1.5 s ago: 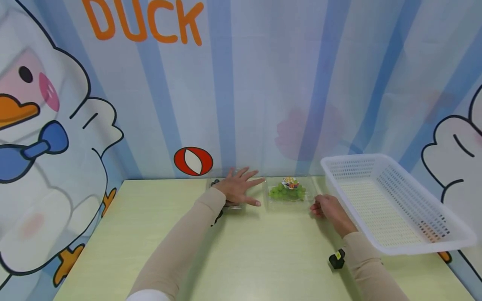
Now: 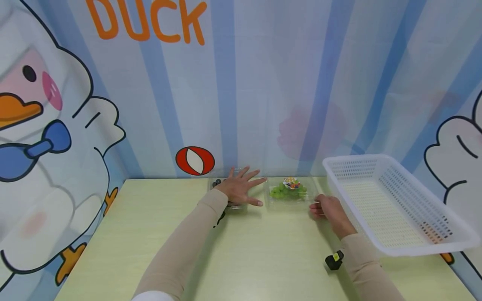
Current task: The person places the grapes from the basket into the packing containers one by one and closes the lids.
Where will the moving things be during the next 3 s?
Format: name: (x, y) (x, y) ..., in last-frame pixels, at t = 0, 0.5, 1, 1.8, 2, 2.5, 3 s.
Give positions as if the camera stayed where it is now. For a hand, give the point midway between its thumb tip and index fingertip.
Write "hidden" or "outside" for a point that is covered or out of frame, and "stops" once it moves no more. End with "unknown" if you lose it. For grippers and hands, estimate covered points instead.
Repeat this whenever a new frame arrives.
right hand: (308, 196) (298, 198) (283, 197) (269, 195) stops

